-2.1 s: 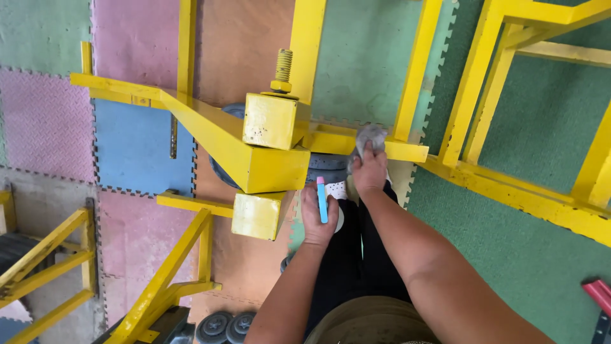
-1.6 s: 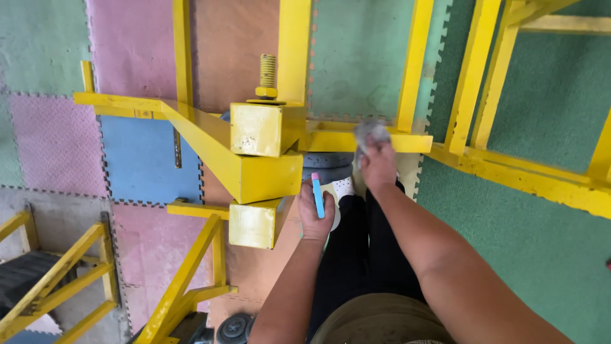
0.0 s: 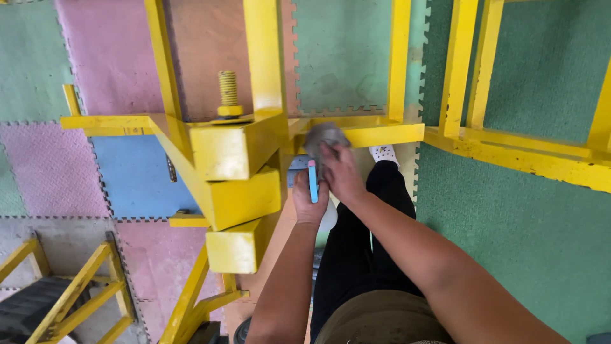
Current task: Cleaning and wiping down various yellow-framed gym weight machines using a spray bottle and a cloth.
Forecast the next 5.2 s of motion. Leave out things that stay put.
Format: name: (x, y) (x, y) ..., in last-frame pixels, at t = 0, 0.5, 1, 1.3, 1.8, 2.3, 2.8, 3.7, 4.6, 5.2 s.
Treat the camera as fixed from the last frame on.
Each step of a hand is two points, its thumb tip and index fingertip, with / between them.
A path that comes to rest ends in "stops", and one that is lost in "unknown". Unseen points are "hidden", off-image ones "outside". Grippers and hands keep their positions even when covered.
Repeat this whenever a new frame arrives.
white spray bottle with blue trigger head: (319, 196) (357, 186) (367, 177) (378, 172) (367, 154) (335, 165) (323, 157) (334, 129) (347, 128) (348, 138)
gray cleaning cloth: (325, 141) (413, 132) (382, 133) (421, 132) (327, 59) (258, 40) (267, 76) (259, 71) (258, 23) (264, 85)
left hand: (321, 183)/(316, 173) (363, 172)/(358, 159) (374, 163)/(370, 150) (383, 158)/(378, 145) (361, 134)/(346, 124) (329, 143)/(304, 126) (322, 139)/(301, 123) (328, 111)/(301, 101) (331, 112)/(299, 115) (335, 121)/(302, 125)
right hand: (329, 169)/(324, 144) (407, 153)/(405, 131) (386, 155)/(379, 135) (428, 150)/(424, 131) (356, 81)/(334, 52) (288, 49)/(259, 58) (307, 91)/(277, 96) (298, 92)/(265, 95) (288, 35)/(268, 48) (291, 110)/(275, 108)

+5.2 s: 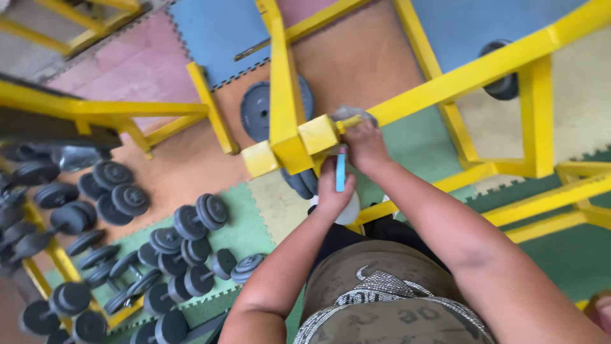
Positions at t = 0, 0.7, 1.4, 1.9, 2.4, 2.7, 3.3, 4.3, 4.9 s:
white spray bottle with blue trigger head: (343, 188) (354, 187) (398, 173) (432, 167) (459, 160) (469, 150) (407, 198) (366, 194) (386, 194)
gray cleaning cloth: (354, 120) (374, 118) (510, 53) (504, 47) (531, 98) (551, 106) (414, 216) (387, 208) (409, 198)
left hand: (350, 176)/(339, 155) (361, 171)/(351, 157) (402, 159)/(389, 141) (439, 154)/(433, 134) (470, 147)/(469, 128) (481, 141)/(485, 123) (408, 199)/(420, 192) (368, 207)/(377, 207) (390, 203)/(400, 197)
right hand: (345, 144)/(342, 133) (375, 141)/(361, 127) (505, 77)/(506, 50) (502, 73)/(499, 48) (537, 106)/(548, 86) (554, 119)/(569, 101) (418, 225)/(424, 217) (384, 215)/(384, 212) (402, 207)/(405, 200)

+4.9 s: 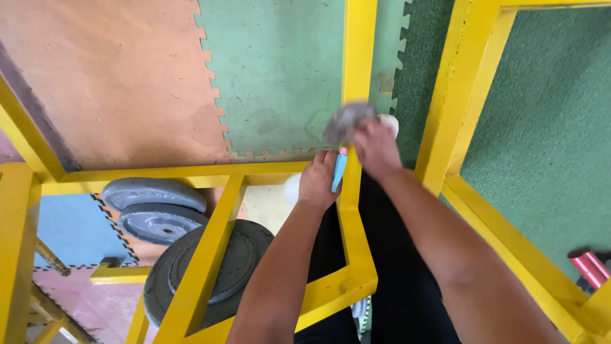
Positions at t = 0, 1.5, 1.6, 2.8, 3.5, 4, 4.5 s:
white spray bottle with blue trigger head: (319, 180) (321, 106) (321, 110) (380, 190) (394, 180) (402, 132) (406, 142)
gray cleaning cloth: (348, 122) hidden hidden (442, 153) (442, 145) (470, 43) (465, 23)
left hand: (338, 178)/(336, 155) (344, 93)/(336, 69) (344, 102)/(336, 77) (432, 193)/(421, 188) (441, 164)/(426, 158) (443, 117)/(434, 102) (444, 130)/(438, 114)
right hand: (358, 145)/(349, 133) outside outside (434, 168)/(443, 161) (427, 159)/(440, 153) (458, 71)/(474, 58) (476, 18)/(481, 19)

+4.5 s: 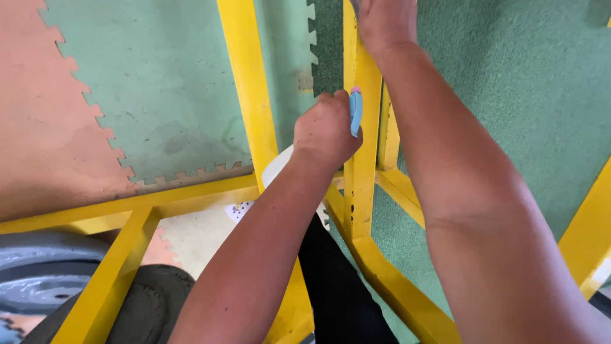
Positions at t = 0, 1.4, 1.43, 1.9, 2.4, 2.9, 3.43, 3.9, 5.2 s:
white spray bottle with blue trigger head: (310, 146) (546, 338) (552, 327) (594, 272) hidden hidden hidden hidden hidden
gray cleaning cloth: (355, 6) outside outside outside outside hidden hidden hidden hidden
left hand: (349, 126)/(340, 108) outside outside outside unknown
right hand: outside/(371, 0) outside outside (581, 238)/outside outside unknown

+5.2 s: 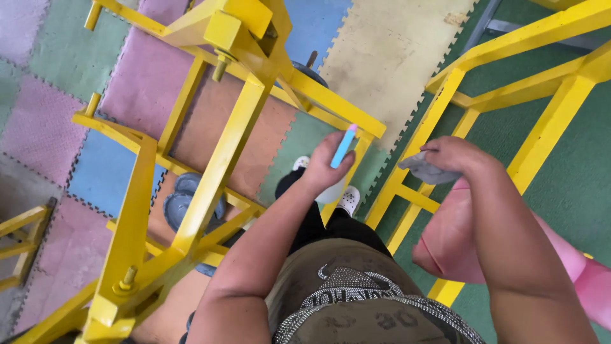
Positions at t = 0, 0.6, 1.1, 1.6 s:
white spray bottle with blue trigger head: (335, 169) (301, 123) (301, 121) (295, 127)
gray cleaning cloth: (429, 168) (341, 91) (322, 85) (331, 98)
left hand: (353, 156)/(348, 134) (308, 109)/(299, 96) (307, 105)/(298, 92) (300, 117)/(291, 104)
right hand: (427, 158)/(423, 150) (348, 87)/(343, 79) (330, 85)/(328, 68) (324, 105)/(325, 96)

